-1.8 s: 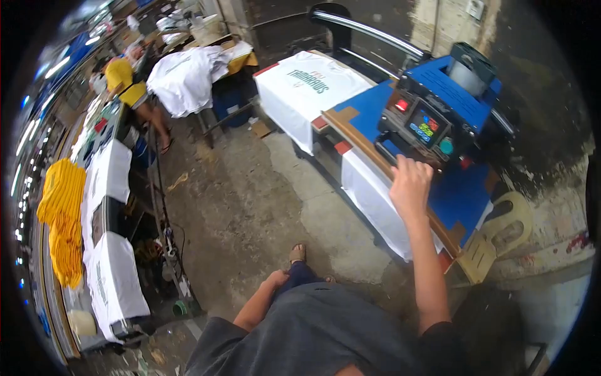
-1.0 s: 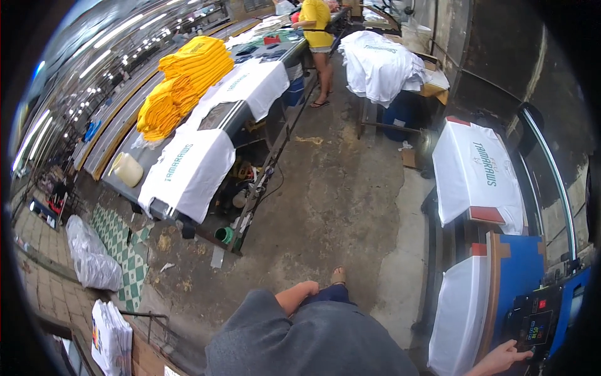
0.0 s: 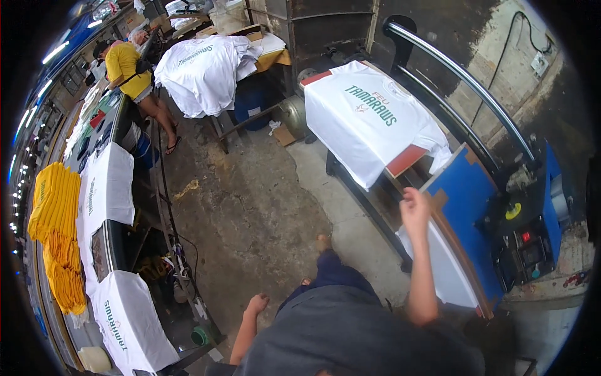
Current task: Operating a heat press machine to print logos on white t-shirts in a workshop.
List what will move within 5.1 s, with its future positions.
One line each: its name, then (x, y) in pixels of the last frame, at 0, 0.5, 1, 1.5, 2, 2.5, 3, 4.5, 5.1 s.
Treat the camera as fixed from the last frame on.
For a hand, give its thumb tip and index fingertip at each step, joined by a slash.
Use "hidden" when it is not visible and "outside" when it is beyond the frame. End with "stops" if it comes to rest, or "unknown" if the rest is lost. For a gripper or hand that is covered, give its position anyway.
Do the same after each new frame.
white FEU Tamaraws t-shirt: (366, 115) (366, 113) (257, 146) (175, 166) (129, 163) (81, 155) (51, 169) (102, 201) (99, 200)
left hand: (269, 299)/(268, 297) (247, 229)/(247, 229) (255, 182)/(264, 186) (195, 197)/(204, 192) (100, 239)/(104, 234) (53, 235)/(52, 235) (38, 229)/(39, 229) (92, 256)/(98, 261) (87, 246)/(86, 250)
right hand: (407, 201)/(408, 190) (348, 157)/(353, 158) (232, 126)/(220, 125) (144, 136)/(139, 139) (135, 89)/(136, 92) (96, 87)/(93, 92) (63, 125)/(62, 130) (95, 166)/(98, 165) (85, 182)/(82, 182)

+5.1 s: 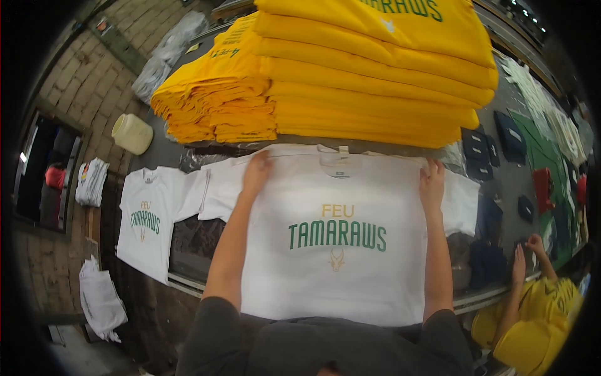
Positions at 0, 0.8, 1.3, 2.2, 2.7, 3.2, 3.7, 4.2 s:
white FEU Tamaraws t-shirt: (336, 240) (349, 227) stops
left hand: (269, 164)/(267, 156) (307, 264)/(299, 244) (252, 286)/(241, 272) (214, 366)/(209, 362) outside outside outside outside
right hand: (426, 172)/(428, 162) (420, 157)/(423, 151) (274, 266)/(269, 246) (164, 278)/(153, 276) (183, 363)/(181, 368) outside outside outside

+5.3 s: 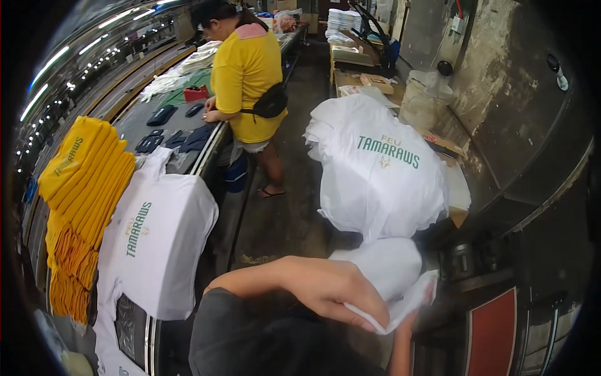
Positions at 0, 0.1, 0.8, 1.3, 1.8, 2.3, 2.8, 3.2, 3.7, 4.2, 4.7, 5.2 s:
white FEU Tamaraws t-shirt: (390, 277) (380, 295) (296, 334) (237, 301) (234, 293) (252, 280) (256, 282) (238, 298) (317, 333) outside outside outside
left hand: (365, 325)/(383, 320) (354, 353)/(374, 351) (174, 344)/(187, 349) (129, 281)/(132, 275) (125, 266)/(124, 258) (148, 219)/(150, 209) (147, 208)/(147, 199) (153, 199)/(150, 188) (234, 208)/(238, 196) (411, 284)/(421, 275) (477, 298)/(485, 290) (507, 291)/(500, 288)
right hand: (409, 292)/(424, 282) (401, 303)/(416, 294) (321, 318)/(326, 311) (316, 307)/(316, 304) (380, 302)/(382, 301) (466, 334)/(480, 316) (448, 368)/(460, 363) outside unknown

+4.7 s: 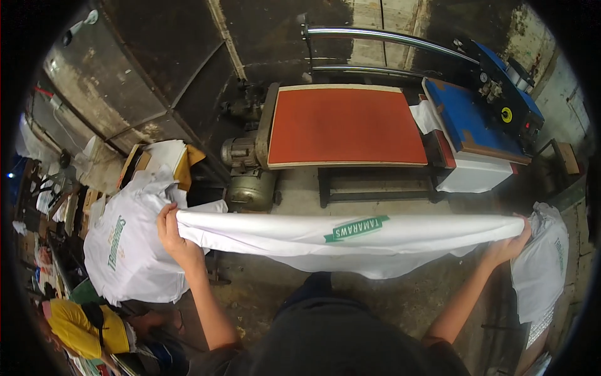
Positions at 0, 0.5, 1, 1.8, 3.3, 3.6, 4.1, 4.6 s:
white FEU Tamaraws t-shirt: (349, 241) (348, 144) (342, 104) (343, 125) (340, 133) stops
left hand: (187, 218)/(180, 209) (214, 147)/(214, 153) (260, 77)/(251, 73) (265, 167)/(260, 172) (292, 147)/(281, 137) (285, 176)/(273, 168) (354, 334)/(351, 335) (361, 314)/(358, 316)
right hand: (516, 221)/(519, 215) (520, 164)/(529, 162) (432, 76)/(437, 69) (421, 167)/(425, 165) (378, 100)/(380, 90) (386, 129)/(387, 116) (394, 168)/(396, 147) (403, 175)/(397, 156)

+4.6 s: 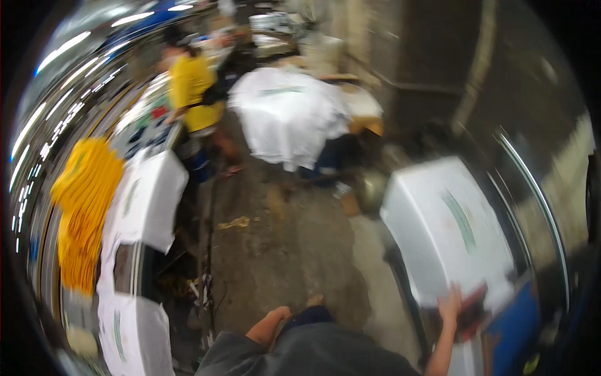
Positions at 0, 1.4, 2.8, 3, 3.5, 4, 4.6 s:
blue sliding heat press head: (521, 343) (527, 358) (517, 270) (510, 249) (496, 206) (486, 199) (486, 199)
left hand: (291, 314)/(288, 313) (371, 321)/(369, 317) (325, 348)/(324, 345) (322, 350)/(320, 347) (310, 343)/(308, 340) (296, 317)/(294, 315) (277, 319)/(274, 320)

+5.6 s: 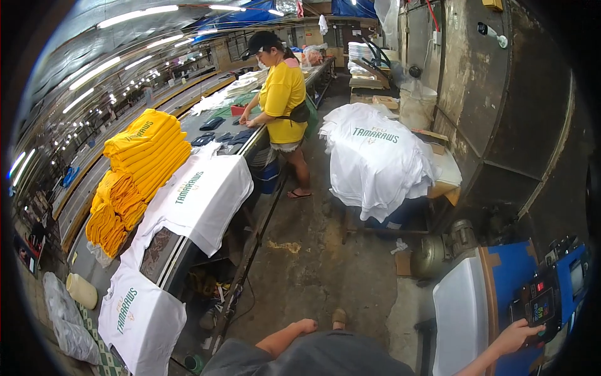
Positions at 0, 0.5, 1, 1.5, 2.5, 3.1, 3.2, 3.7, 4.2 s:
left hand: (317, 329)/(315, 329) (306, 334)/(303, 333) (297, 356)/(295, 354) (312, 355)/(311, 354) outside outside outside outside unknown
right hand: (532, 321)/(545, 325) (531, 321)/(546, 322) (521, 317)/(524, 313) (522, 313)/(525, 309) outside outside outside unknown

